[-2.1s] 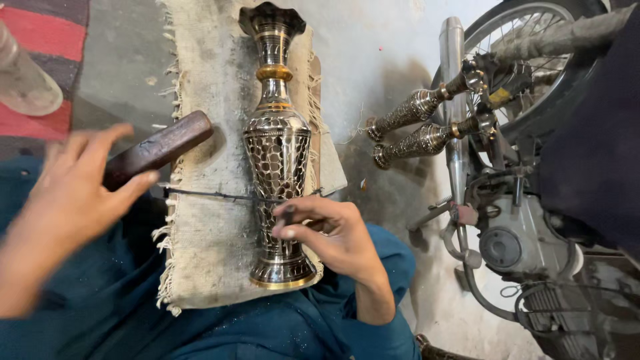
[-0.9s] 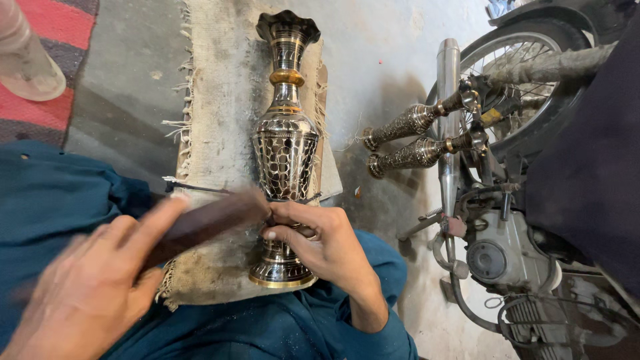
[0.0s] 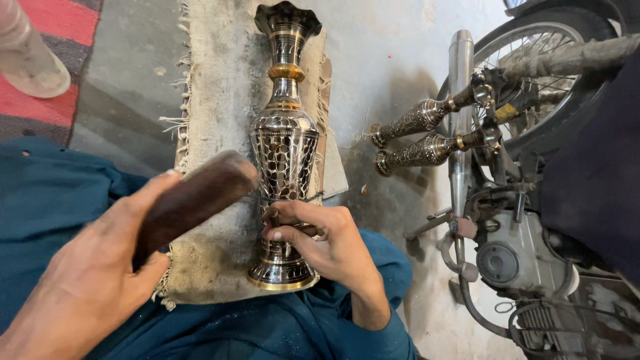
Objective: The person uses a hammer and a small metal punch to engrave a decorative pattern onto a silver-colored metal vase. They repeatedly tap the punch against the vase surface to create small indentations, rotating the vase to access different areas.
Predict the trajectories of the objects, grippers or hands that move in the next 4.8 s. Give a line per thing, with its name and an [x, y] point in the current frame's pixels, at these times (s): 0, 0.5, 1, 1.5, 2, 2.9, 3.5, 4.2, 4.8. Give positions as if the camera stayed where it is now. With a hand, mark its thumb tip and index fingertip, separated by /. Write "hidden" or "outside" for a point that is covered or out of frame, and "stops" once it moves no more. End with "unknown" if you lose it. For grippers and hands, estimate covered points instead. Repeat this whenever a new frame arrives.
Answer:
dark wooden mallet stick: [165, 225] [168, 225] [184, 217] [213, 214] [223, 204] [246, 193] [262, 196] [298, 189] [187, 161]
small metal punch: [272, 218] [282, 219] [293, 214] [309, 216] [321, 213] [339, 211] [347, 211] [367, 206] [383, 203]
left hand: [158, 261]/[175, 183] [159, 253]/[188, 179] [171, 245]/[203, 173] [198, 240]/[218, 164] [209, 237]/[242, 167] [229, 228]/[272, 161] [238, 219]/[283, 158] [272, 209]/[322, 150] [193, 183]/[203, 121]
right hand: [277, 232]/[275, 210] [285, 231]/[280, 211] [296, 228]/[291, 208] [310, 229]/[306, 212] [320, 227]/[318, 207] [339, 224]/[335, 201] [347, 222]/[343, 205] [345, 224]/[342, 210] [385, 205]/[381, 196]

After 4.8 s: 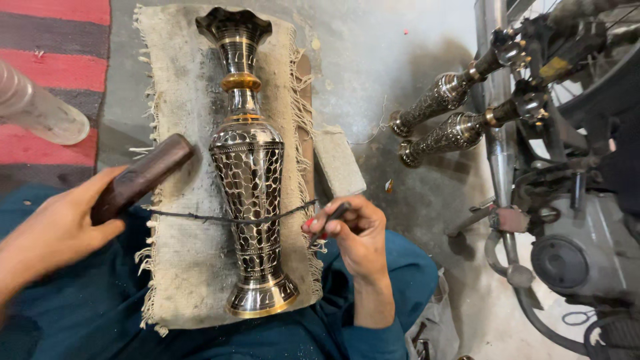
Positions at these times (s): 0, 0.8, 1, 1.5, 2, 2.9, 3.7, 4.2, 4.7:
dark wooden mallet stick: [110, 200] [28, 227] [28, 227] [56, 262] [70, 302] [12, 299] [53, 291] [56, 281] [40, 277]
small metal punch: [330, 220] [330, 261] [278, 260] [160, 258] [147, 266] [146, 270] [147, 271] [152, 267] [165, 263]
left hand: [124, 221]/[127, 154] outside/[252, 349] [186, 337]/[182, 334] [62, 299]/[47, 240] [74, 336]/[64, 277] [34, 329]/[15, 249] [62, 320]/[64, 240] [63, 310]/[57, 233] [65, 309]/[53, 233]
right hand: [331, 224]/[329, 212] [327, 268]/[334, 243] [272, 269]/[272, 246] [159, 276]/[156, 251] [148, 287]/[151, 258] [146, 288]/[151, 257] [146, 288]/[149, 257] [152, 283]/[155, 254] [168, 281]/[167, 253]

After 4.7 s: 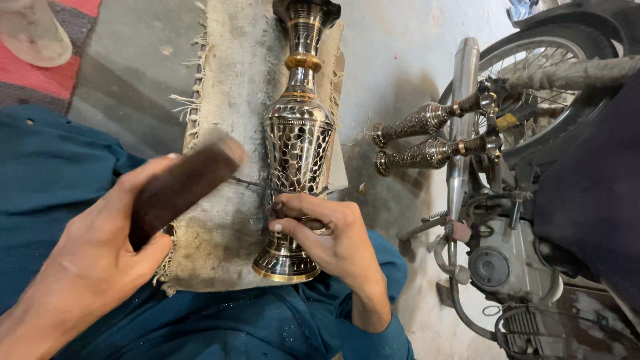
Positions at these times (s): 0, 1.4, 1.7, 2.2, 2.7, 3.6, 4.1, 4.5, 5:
dark wooden mallet stick: [160, 204] [205, 206] [225, 201] [237, 193] [244, 206] [259, 202] [263, 195] [267, 190] [183, 157]
small metal punch: [277, 211] [308, 212] [316, 210] [328, 211] [338, 214] hidden hidden [361, 211] [384, 214]
left hand: [167, 239]/[182, 165] [194, 234]/[229, 163] [212, 231]/[242, 160] [231, 230]/[257, 157] [228, 235]/[266, 166] [232, 229]/[289, 168] [237, 214]/[296, 160] [246, 213]/[300, 157] [199, 178]/[205, 117]
right hand: [279, 226]/[279, 203] [310, 224]/[308, 202] [320, 222]/[317, 204] [329, 223]/[330, 203] [340, 221]/[339, 203] [354, 223]/[354, 201] [361, 221]/[357, 205] [360, 223]/[358, 207] [387, 216]/[383, 206]

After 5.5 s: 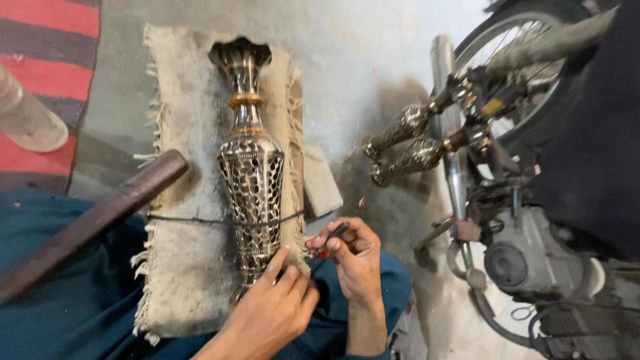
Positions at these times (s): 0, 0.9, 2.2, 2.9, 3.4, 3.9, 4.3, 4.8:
dark wooden mallet stick: [90, 226] [80, 212] [121, 271] [93, 269] [84, 273] [96, 269] [95, 269] [114, 260]
small metal punch: [329, 239] [282, 239] [209, 236] [202, 240] [207, 243] [216, 244] [223, 247] [233, 242]
left hand: [308, 306]/[308, 287] [101, 232]/[76, 190] [130, 310]/[114, 261] [101, 305]/[99, 224] [91, 303]/[104, 228] [100, 300]/[116, 221] [107, 293]/[111, 214] [111, 291]/[128, 212]
right hand: [331, 241]/[331, 229] [280, 244]/[279, 224] [208, 250]/[207, 228] [203, 256]/[206, 236] [207, 257]/[210, 233] [218, 255]/[214, 229] [226, 253]/[220, 231] [234, 252]/[228, 229]

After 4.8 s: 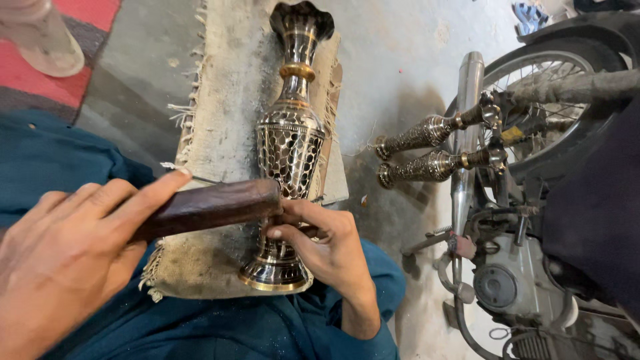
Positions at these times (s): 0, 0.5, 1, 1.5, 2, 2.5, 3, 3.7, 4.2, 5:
engraved silver metal vase: [290, 146] [290, 146] [290, 146] [290, 146] [290, 146] [290, 146] [290, 146] [290, 146] [277, 158] [331, 82]
dark wooden mallet stick: [160, 215] [176, 205] [209, 205] [235, 204] [281, 195] [339, 186] [207, 207] [160, 349] stops
small metal punch: [276, 220] [283, 215] [293, 217] [299, 222] [312, 222] [316, 221] [375, 219] [331, 301] [359, 301] [316, 358]
black cord: [210, 181] [210, 181] [210, 181] [210, 181] [210, 181] [210, 181] [210, 181] [210, 181] [210, 181] [235, 294]
left hand: [141, 246]/[177, 168] [149, 240]/[183, 164] [159, 236]/[196, 158] [168, 226]/[215, 163] [189, 216]/[237, 158] [213, 219]/[262, 146] [148, 242]/[161, 171] [137, 291]/[152, 241] [320, 82]/[310, 77] [367, 179]/[415, 165]
right hand: [275, 230]/[273, 205] [283, 228]/[279, 209] [292, 231]/[288, 210] [298, 232]/[295, 214] [307, 231]/[305, 215] [312, 234]/[312, 221] [374, 222]/[374, 213] [311, 302]/[320, 278] [345, 292]/[348, 269] outside/[290, 342]

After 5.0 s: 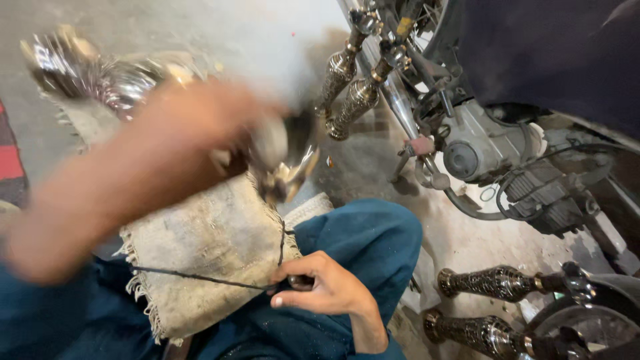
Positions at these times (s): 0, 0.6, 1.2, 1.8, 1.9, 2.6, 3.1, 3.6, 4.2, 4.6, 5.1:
engraved silver metal vase: [165, 100] [169, 119] [173, 114] [193, 102] [198, 102] [203, 100] stops
dark wooden mallet stick: [176, 350] hidden hidden hidden hidden hidden [112, 292] [59, 190] [59, 167] [56, 166] [62, 160]
small metal punch: [297, 283] [250, 190] [240, 166] [239, 129] [239, 122] [237, 77] [136, 91] [122, 107] [120, 103] [119, 103] [124, 104]
black cord: [240, 285] [215, 220] [197, 173] [210, 171] [213, 170] [212, 161] stops
left hand: [224, 147]/[248, 117] [184, 223]/[219, 192] [172, 191]/[172, 180] [258, 186]/[250, 172] [262, 173]/[254, 167] [160, 283]/[151, 284] [144, 286]/[110, 279] [121, 205]/[53, 178] [121, 188]/[59, 161] [121, 190]/[58, 157] [121, 189]/[49, 152]
right hand: [276, 301]/[274, 285] [229, 197]/[233, 202] [218, 168]/[221, 169] [258, 161]/[262, 160] [260, 158]/[267, 155] [229, 69]/[224, 62] [149, 105]/[135, 93] [134, 116]/[118, 105] [133, 113]/[113, 100] stops

